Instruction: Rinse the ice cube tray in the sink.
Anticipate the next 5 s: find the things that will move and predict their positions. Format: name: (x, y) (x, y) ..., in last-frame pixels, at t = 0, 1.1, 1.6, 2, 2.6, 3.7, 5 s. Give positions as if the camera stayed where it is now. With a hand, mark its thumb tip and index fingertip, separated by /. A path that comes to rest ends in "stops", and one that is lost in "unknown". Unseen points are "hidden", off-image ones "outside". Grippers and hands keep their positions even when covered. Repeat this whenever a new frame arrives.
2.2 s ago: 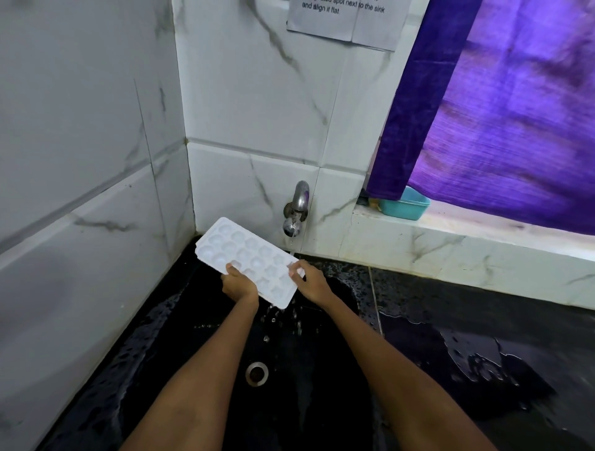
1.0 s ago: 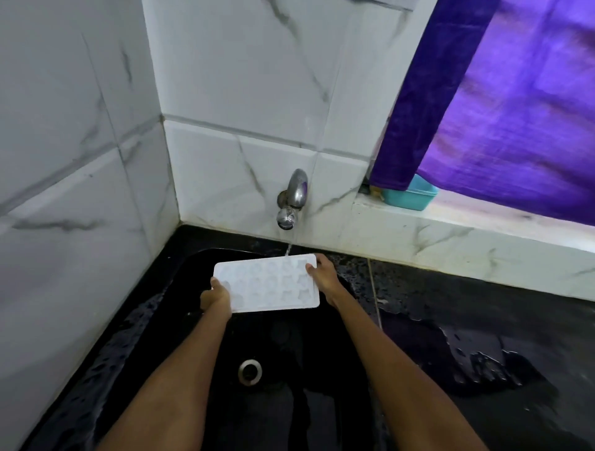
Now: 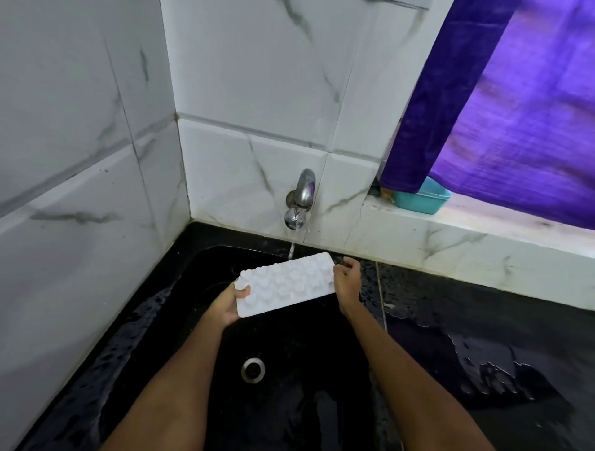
white ice cube tray: (285, 284) (284, 273) (248, 282) (273, 283) (305, 277) (284, 275) (282, 293)
left hand: (252, 290)/(260, 276) (228, 274)/(241, 284) (190, 283)/(206, 297) (240, 292)/(245, 299) (272, 273)/(272, 286) (247, 259)/(244, 277) (283, 263)/(270, 268)
right hand: (336, 268)/(341, 261) (234, 282)/(239, 260) (270, 270)/(287, 256) (306, 272)/(305, 252) (345, 259)/(344, 252) (264, 279)/(273, 253) (299, 218)/(291, 219)

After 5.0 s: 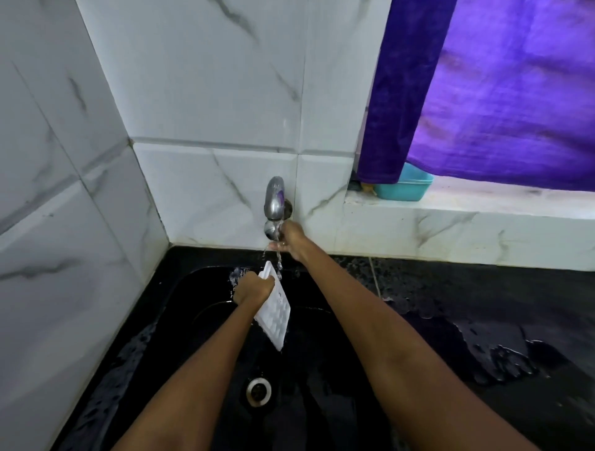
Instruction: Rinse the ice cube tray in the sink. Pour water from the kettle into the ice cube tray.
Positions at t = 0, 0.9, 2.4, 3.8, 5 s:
white ice cube tray: (274, 309) (253, 338) (265, 343) (279, 361) (501, 437)
left hand: (270, 277)/(258, 284) (196, 300)/(217, 327) (240, 339)/(194, 320) (220, 389)/(217, 373) (438, 426)/(433, 438)
right hand: (279, 227)/(271, 229) (294, 340)/(297, 329) (271, 321)/(276, 298) (336, 360)/(342, 356) (584, 435)/(587, 436)

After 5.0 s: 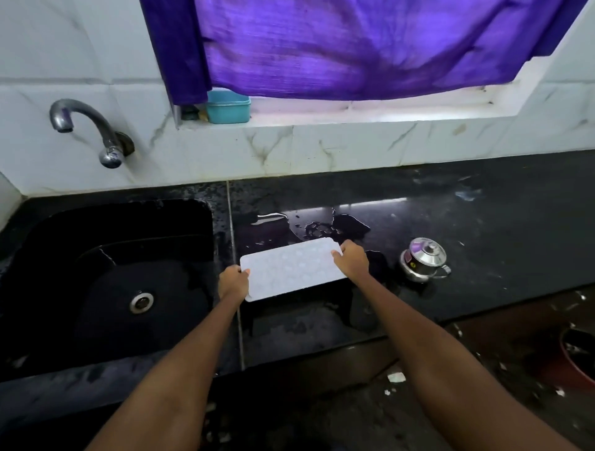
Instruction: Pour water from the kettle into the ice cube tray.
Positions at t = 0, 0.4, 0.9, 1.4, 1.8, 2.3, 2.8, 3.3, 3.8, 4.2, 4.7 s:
white ice cube tray: (292, 269) (302, 279) (304, 282) stops
small steel kettle: (423, 260) (423, 260) (423, 260) (423, 260) (425, 259) (403, 248) (325, 250) (286, 254) (301, 259) (296, 257) (296, 252)
left hand: (246, 271)/(246, 280) (256, 283)/(254, 288) (253, 281)/(239, 270) (296, 271)/(296, 257) (409, 270)/(401, 255) (394, 252)/(392, 236) (303, 257)/(308, 250) (224, 289)/(230, 287) (248, 289)/(248, 292) (252, 289)/(254, 291) (255, 283)/(253, 292)
right hand: (334, 251)/(342, 254) (344, 265)/(353, 265) (351, 263)/(358, 261) (426, 254)/(448, 265) (425, 263)/(441, 277) (405, 253)/(413, 263) (329, 240)/(357, 249) (285, 241)/(305, 243) (296, 247)/(319, 245) (292, 243)/(315, 241) (297, 237)/(315, 241)

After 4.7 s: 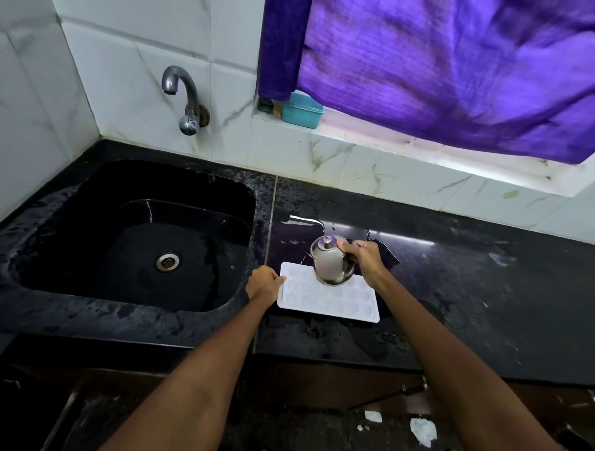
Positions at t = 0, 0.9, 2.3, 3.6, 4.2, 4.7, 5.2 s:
small steel kettle: (332, 260) (349, 271) (362, 263) (367, 271) (371, 265) (378, 280) (380, 280)
left hand: (285, 277)/(279, 284) (284, 281)/(273, 277) stops
right hand: (337, 247)/(355, 256) (349, 257)/(370, 261) (365, 246)/(380, 253) (365, 252)/(384, 262) (376, 247)/(388, 256) (377, 261)/(394, 271) (379, 261)/(396, 271)

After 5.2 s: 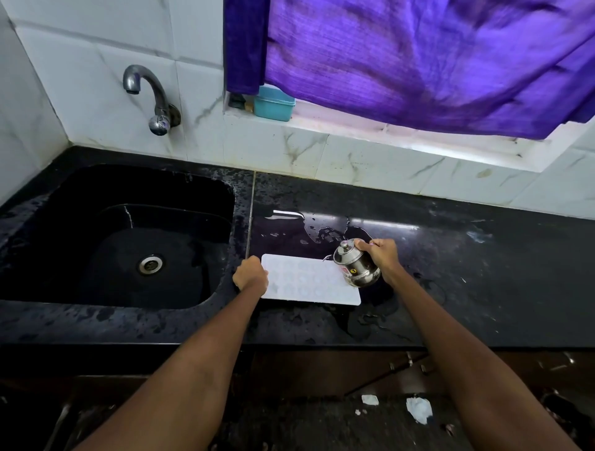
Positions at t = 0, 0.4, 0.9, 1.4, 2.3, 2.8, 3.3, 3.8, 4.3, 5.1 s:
small steel kettle: (357, 263) (355, 265) (361, 258) (365, 267) (368, 263) (376, 267) (377, 269) (378, 270) (382, 273) (383, 283)
right hand: (355, 245)/(371, 253) (355, 247)/(373, 255) (366, 239)/(381, 248) (366, 248)/(379, 260) (372, 247)/(386, 256) (379, 246)/(392, 259) (380, 249)/(393, 261) (383, 250)/(394, 263) (388, 254)/(402, 266) (384, 265)/(403, 276)

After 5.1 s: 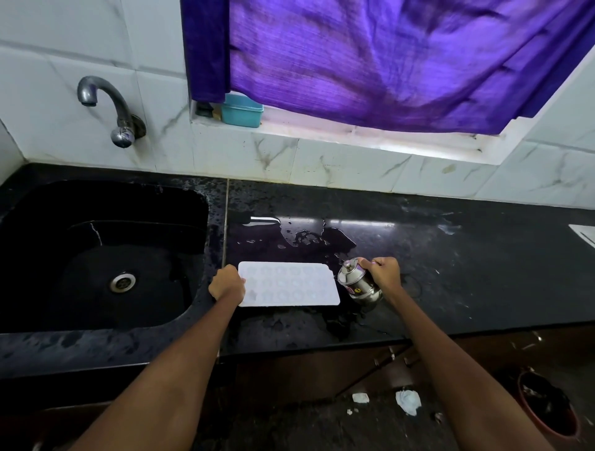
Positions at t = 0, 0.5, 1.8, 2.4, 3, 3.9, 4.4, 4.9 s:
small steel kettle: (359, 281) (359, 279) (346, 274) (347, 269) (333, 273) (333, 268) (319, 268) (316, 267)
right hand: (359, 263)/(378, 272) (359, 260)/(378, 270) (344, 256)/(361, 263) (347, 250)/(366, 260) (331, 253)/(350, 261) (334, 248)/(352, 257) (316, 249)/(334, 255) (311, 248)/(331, 254)

